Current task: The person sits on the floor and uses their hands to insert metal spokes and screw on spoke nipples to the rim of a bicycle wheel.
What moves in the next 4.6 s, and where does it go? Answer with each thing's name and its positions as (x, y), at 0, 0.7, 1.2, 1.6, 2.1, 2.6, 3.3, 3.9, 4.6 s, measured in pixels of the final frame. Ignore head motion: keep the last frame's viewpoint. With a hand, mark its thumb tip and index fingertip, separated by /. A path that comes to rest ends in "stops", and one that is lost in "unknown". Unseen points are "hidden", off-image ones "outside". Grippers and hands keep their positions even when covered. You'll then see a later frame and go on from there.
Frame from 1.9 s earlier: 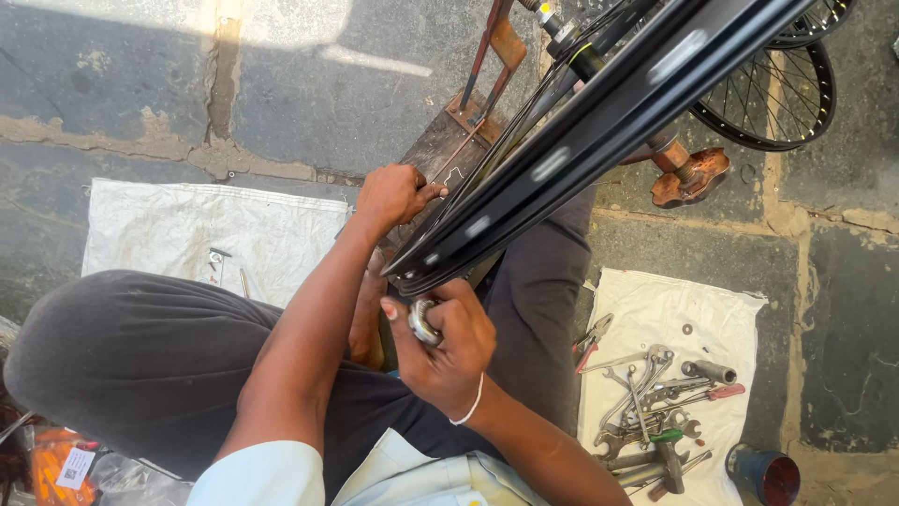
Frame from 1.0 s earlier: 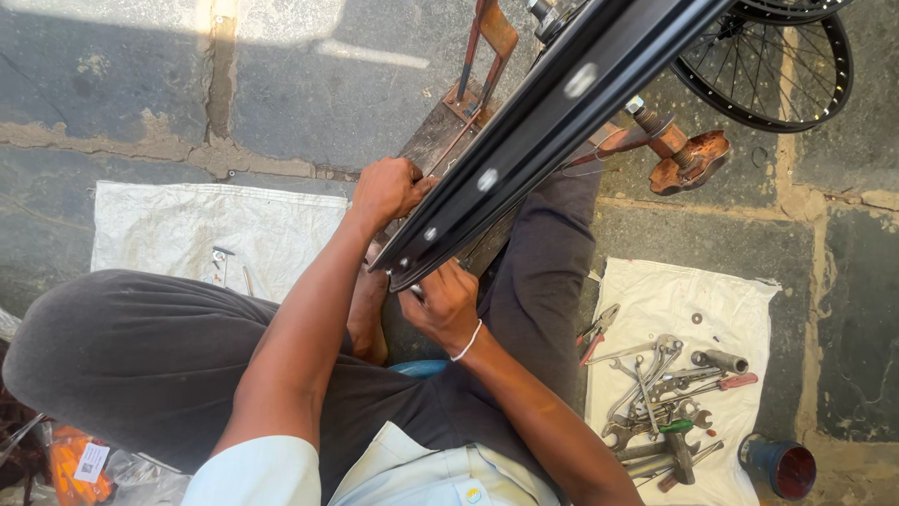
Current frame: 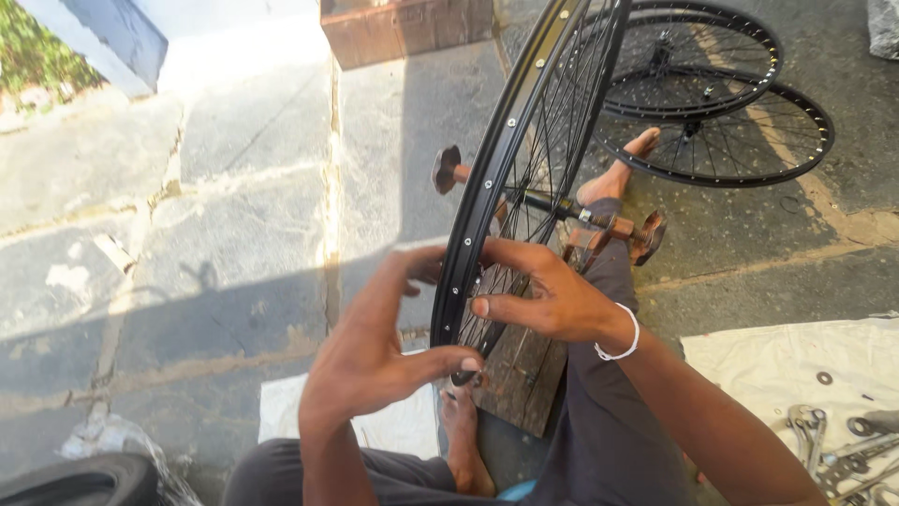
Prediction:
black spoked bicycle wheel: (531, 176) (539, 182) (541, 196) (549, 188) (488, 256) (438, 281) (427, 287) (425, 288) (519, 210)
round metal spoke key: (479, 277) (491, 253) (499, 234) (567, 153) (542, 347) hidden hidden hidden (471, 318)
left hand: (474, 363)/(443, 261) (503, 279)/(487, 230) (505, 266)/(473, 220) (533, 177)/(497, 121) (352, 360)/(372, 356) (422, 382)/(421, 375) (475, 401)/(448, 370) (478, 381)/(461, 369) (469, 351)/(423, 299)
right hand: (480, 314)/(458, 266) (490, 263)/(496, 221) (494, 237)/(499, 214) (568, 169)/(561, 167) (522, 339)/(549, 361) (511, 330)/(534, 357) (512, 329)/(531, 355) (513, 326)/(534, 352) (477, 332)/(460, 299)

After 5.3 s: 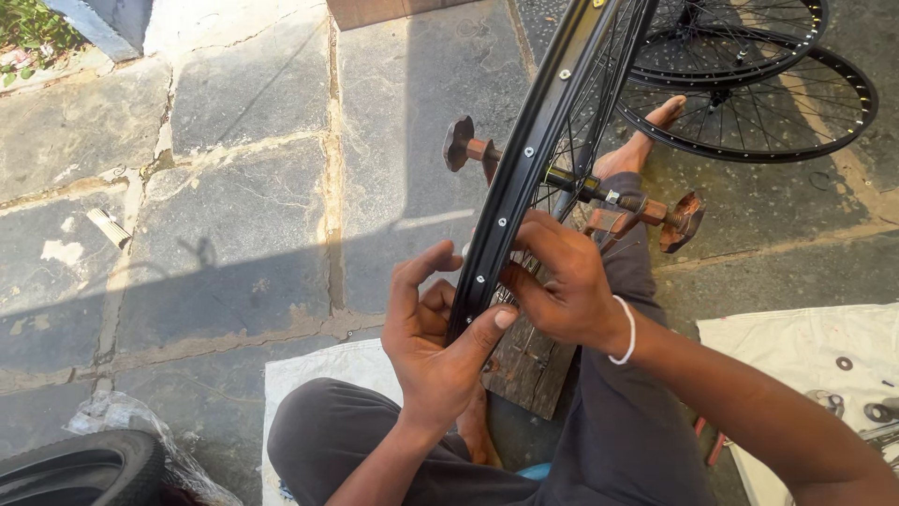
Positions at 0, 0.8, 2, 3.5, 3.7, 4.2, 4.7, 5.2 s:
black spoked bicycle wheel: (551, 162) (556, 171) (580, 198) (435, 295) (431, 295) (427, 296) (456, 289) (489, 281)
round metal spoke key: (485, 292) (487, 265) (543, 169) hidden hidden hidden hidden hidden
left hand: (508, 312)/(457, 256) (487, 319)/(456, 271) (554, 225)/(495, 122) (482, 391)/(454, 357) (484, 384)/(458, 364) (482, 385)/(455, 369) (419, 379)/(400, 358) (465, 315)/(446, 285)
right hand: (497, 267)/(486, 239) (488, 297)/(457, 252) (535, 192)/(546, 174) (517, 317)/(537, 347) stops

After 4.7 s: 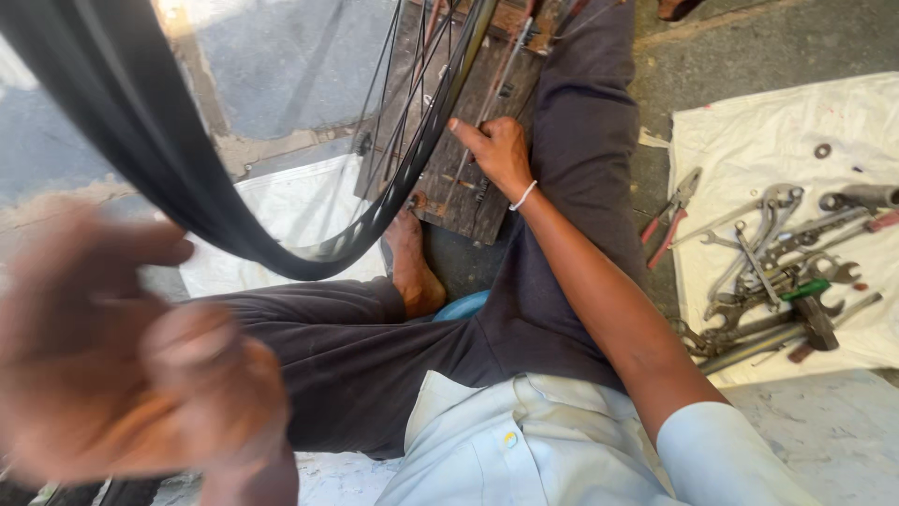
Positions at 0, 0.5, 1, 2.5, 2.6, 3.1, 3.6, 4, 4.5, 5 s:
black spoked bicycle wheel: (281, 112) (292, 105) (301, 107) hidden hidden (391, 4) (340, 85) (330, 98) (309, 103) (321, 92)
round metal spoke key: hidden hidden hidden hidden hidden (524, 81) hidden hidden hidden (467, 150)
left hand: (236, 279)/(199, 248) (245, 187)/(180, 127) (391, 223)/(363, 206) (317, 157)/outside (319, 133)/outside (207, 168)/(305, 140) (302, 228)/(310, 222) (388, 236)/(355, 200) (393, 224)/(367, 202) (336, 293)/(267, 251)
right hand: (453, 126)/(482, 160) (451, 126)/(478, 163) (452, 123)/(477, 159) (313, 118)/(357, 47) (317, 97)/(349, 19) (517, 92)/(509, 95) (453, 120)/(484, 157) (455, 122)/(481, 158) (457, 125)/(484, 160) (464, 174)/(472, 156)

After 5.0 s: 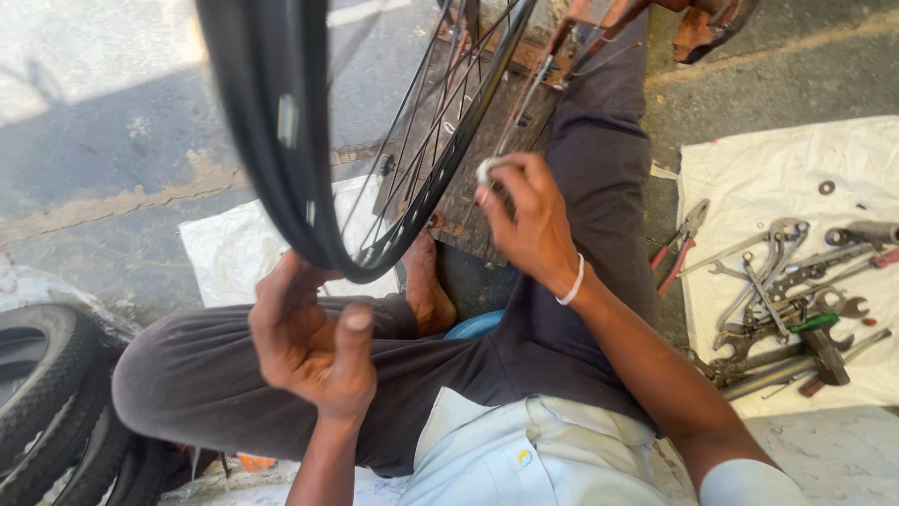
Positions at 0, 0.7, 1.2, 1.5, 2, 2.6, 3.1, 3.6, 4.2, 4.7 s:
black spoked bicycle wheel: (365, 112) outside outside outside outside outside outside outside (406, 64) (498, 13)
round metal spoke key: (487, 173) (474, 144) (455, 102) (433, 55) (376, 129) (373, 124) (371, 120) outside (528, 180) (524, 172)
left hand: (366, 301)/(304, 257) (391, 149)/(328, 83) (396, 166)/(321, 36) (397, 195)/(244, 60) (383, 174)/(302, 65) (379, 189)/(306, 77) (364, 186)/(306, 92) unknown
right hand: (483, 196)/(491, 179) (389, 128)/(310, 35) (359, 135)/(380, 58) (433, 113)/(454, 58) (398, 180)/(312, 28) (369, 131)/(326, 35) (363, 161)/(363, 84) outside (524, 190)/(529, 187) (518, 183)/(528, 175)

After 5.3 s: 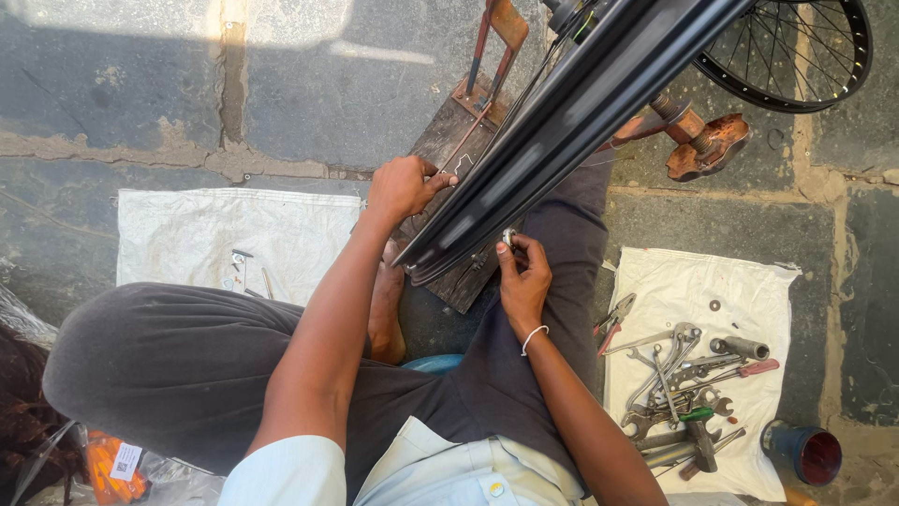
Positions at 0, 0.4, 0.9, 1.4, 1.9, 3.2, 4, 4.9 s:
black spoked bicycle wheel: (562, 119) (559, 119) (550, 123) (537, 125) (526, 129) (493, 128) (497, 126) outside
round metal spoke key: (508, 238) (506, 237) (493, 243) (428, 285) (426, 284) (421, 282) (446, 301) (482, 206)
left hand: (458, 180)/(436, 180) (455, 180)/(435, 178) (452, 179)/(434, 176) (440, 177)/(431, 171) (442, 174)/(431, 172) (427, 174)/(419, 166) (423, 174)/(416, 167) (530, 94)/(502, 68)
right hand: (500, 244)/(507, 240) (498, 243)/(505, 240) (486, 252)/(490, 245) (409, 270)/(425, 265) (408, 269)/(431, 274) (405, 277)/(424, 280) (421, 291)/(442, 298) (498, 168)/(501, 78)

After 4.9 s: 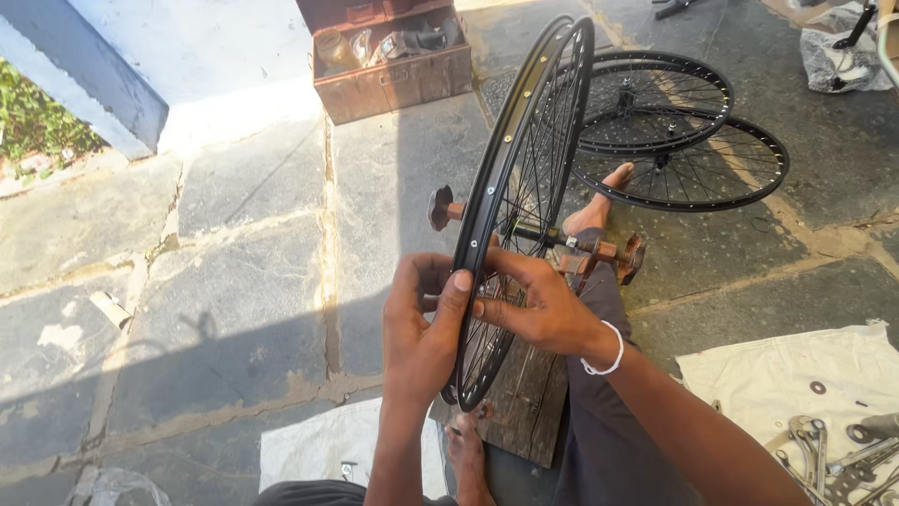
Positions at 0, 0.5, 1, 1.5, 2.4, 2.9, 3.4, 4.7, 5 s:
black spoked bicycle wheel: (517, 214) (521, 216) (511, 221) (516, 221) (511, 223) (512, 222) (511, 222) (498, 262) (474, 296)
round metal spoke key: (493, 342) (481, 277) (498, 286) (476, 282) (470, 277) (469, 281) (479, 277) (554, 206) (561, 360)
left hand: (466, 271)/(457, 265) (457, 268)/(452, 269) (448, 308)/(447, 315) (448, 282)/(444, 277) (450, 278)/(450, 276) (448, 280)/(448, 277) (447, 282)/(448, 277) (472, 185)/(478, 179) (387, 378)/(415, 383)
right hand: (474, 310)/(461, 269) (479, 290)/(482, 269) (497, 313)/(504, 276) (486, 302)/(460, 265) (458, 297)/(457, 256) (460, 298)/(455, 263) (477, 304)/(446, 266) (557, 221)/(555, 214) (559, 355)/(557, 371)

